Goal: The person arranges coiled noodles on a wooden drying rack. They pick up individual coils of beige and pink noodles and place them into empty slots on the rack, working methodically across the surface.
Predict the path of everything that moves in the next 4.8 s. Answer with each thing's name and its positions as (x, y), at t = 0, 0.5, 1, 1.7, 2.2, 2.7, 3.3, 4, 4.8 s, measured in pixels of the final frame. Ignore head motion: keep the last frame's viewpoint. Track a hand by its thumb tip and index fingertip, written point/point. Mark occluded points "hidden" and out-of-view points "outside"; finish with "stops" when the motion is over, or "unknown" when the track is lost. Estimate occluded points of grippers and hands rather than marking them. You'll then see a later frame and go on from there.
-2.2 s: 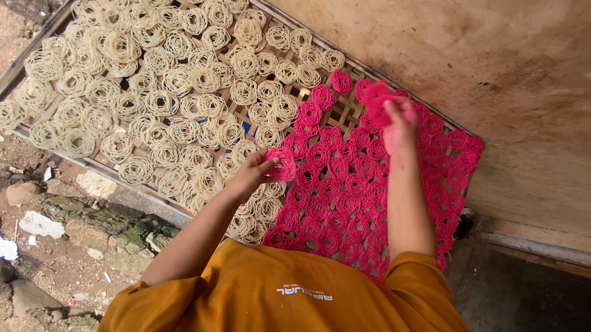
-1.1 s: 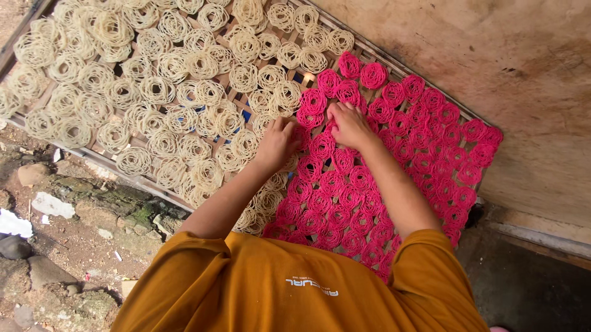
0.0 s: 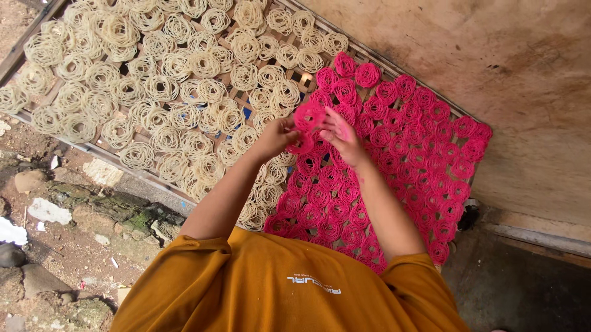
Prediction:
pink noodle coil: (309, 117) (319, 106) (317, 114) stops
pink noodle coil: (299, 143) (290, 116) (291, 122) (292, 129) stops
pink noodle coil: hidden hidden hidden (337, 155) (371, 157) (342, 181) (373, 148) (373, 148) hidden
pink noodle coil: hidden hidden hidden hidden (313, 141) (320, 166) (318, 145) stops
pink noodle coil: hidden hidden hidden hidden hidden hidden hidden (322, 178) (360, 138)
left hand: (300, 132)/(303, 129) (301, 137)/(303, 131) (306, 140)/(315, 124) (305, 160)/(304, 151) (308, 150)/(305, 138) (312, 157)/(314, 158) (296, 193)/(302, 173) (317, 183)/(313, 175) (303, 190)/(296, 171)
right hand: (322, 131)/(323, 115) (325, 125)/(327, 108) (319, 138)/(324, 138) (330, 157)/(339, 153) (374, 162)/(380, 163) (352, 174)/(350, 170) (328, 180)/(330, 171) (323, 175)/(338, 172) (371, 145)/(379, 142)

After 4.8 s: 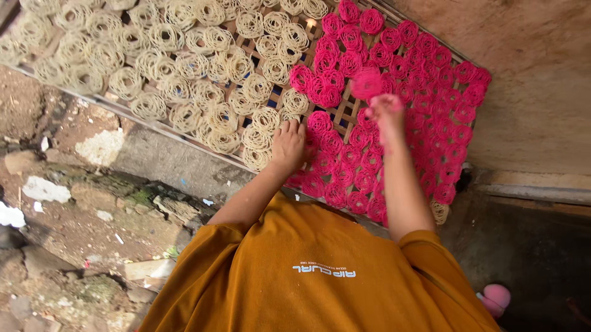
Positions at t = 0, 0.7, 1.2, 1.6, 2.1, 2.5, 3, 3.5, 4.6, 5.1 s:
pink noodle coil: (367, 84) (338, 86) (334, 97) stops
pink noodle coil: hidden hidden (331, 154) (375, 115) (337, 122) (337, 122) (334, 126) (360, 108) stops
pink noodle coil: hidden hidden hidden hidden (332, 144) (332, 144) (332, 144) (330, 149) (331, 160) (313, 140)
pink noodle coil: hidden hidden hidden hidden hidden hidden hidden hidden (393, 138) (347, 135)
left hand: (310, 147)/(302, 128) (302, 140)/(302, 129) (289, 187)/(294, 176) (284, 185)/(292, 178) (285, 187)/(290, 171) (293, 157)/(296, 151) (312, 156)/(308, 133) (332, 149)/(330, 147) (324, 152)/(327, 150) (307, 198)/(314, 187)
right hand: (376, 96)/(383, 93) (338, 95)/(342, 83) (342, 142)/(347, 140) (398, 117)/(406, 118) (337, 170)/(338, 153) (300, 174)/(297, 164) (332, 127)/(337, 119) (360, 114)/(364, 106) (389, 134)/(391, 126) (322, 206)/(327, 191)

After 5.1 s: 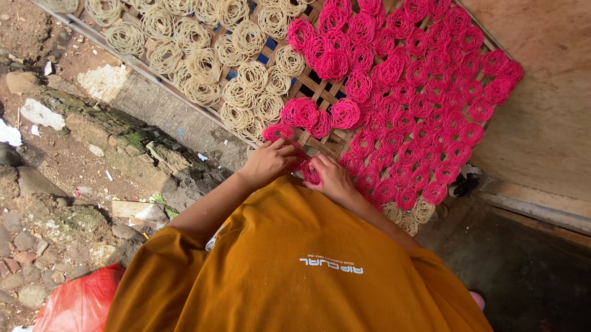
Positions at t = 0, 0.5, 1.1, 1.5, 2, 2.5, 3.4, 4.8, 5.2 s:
pink noodle coil: (345, 113) (345, 113) (330, 106) (329, 96) stops
pink noodle coil: (311, 172) (349, 148) (351, 127) (353, 113) (355, 95) (355, 95) (355, 95) (355, 95) hidden
pink noodle coil: hidden hidden hidden hidden hidden hidden (349, 130) (356, 107) (357, 93)
pink noodle coil: hidden hidden hidden hidden hidden hidden hidden (325, 131) (354, 136)
left hand: (290, 171)/(300, 161) (292, 169)/(293, 159) (298, 153)/(302, 141) (321, 136)/(320, 106) (315, 135)/(306, 104) (315, 143)/(314, 118) (318, 163)/(315, 159) (336, 142)/(328, 124) (357, 135)/(352, 125)
right hand: (306, 183)/(314, 168) (356, 143)/(354, 143) (341, 102)/(342, 85) (347, 78)/(360, 57) (369, 118)/(384, 94) (347, 145)/(353, 124) (340, 136)/(354, 132) (375, 112)/(375, 111) (369, 129)/(363, 124)

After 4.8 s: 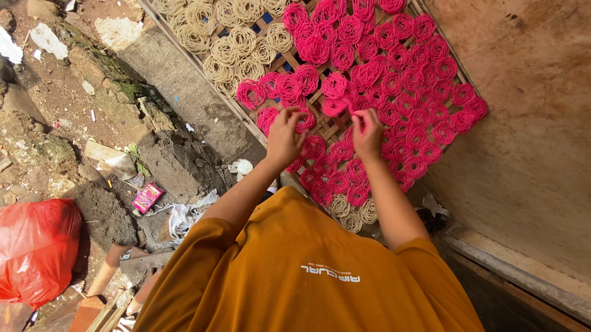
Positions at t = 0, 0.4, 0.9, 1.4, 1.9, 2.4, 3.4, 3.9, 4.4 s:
pink noodle coil: (336, 105) (339, 92) (339, 92) hidden hidden hidden hidden hidden hidden
pink noodle coil: (302, 120) (328, 131) (329, 125) (330, 119) (331, 113) hidden hidden hidden hidden
pink noodle coil: hidden hidden hidden (373, 114) (373, 111) (356, 84) hidden hidden hidden
strip of joined pink noodle coils: hidden hidden hidden hidden hidden hidden (353, 95) (397, 41) (365, 88)
left hand: (309, 131)/(305, 112) (329, 128)/(328, 120) (344, 117)/(343, 93) (366, 115)/(376, 85) (341, 143)/(342, 143) (339, 103)/(329, 85) (343, 91)/(341, 87) (344, 100)/(338, 60) (340, 93)/(343, 87)
right hand: (352, 114)/(353, 114) (341, 125)/(337, 121) (355, 105)/(359, 104) (380, 112)/(384, 108) (384, 110)/(382, 109) (353, 99)/(358, 83) (367, 80)/(362, 76) (424, 51)/(431, 49) (390, 82)/(396, 82)

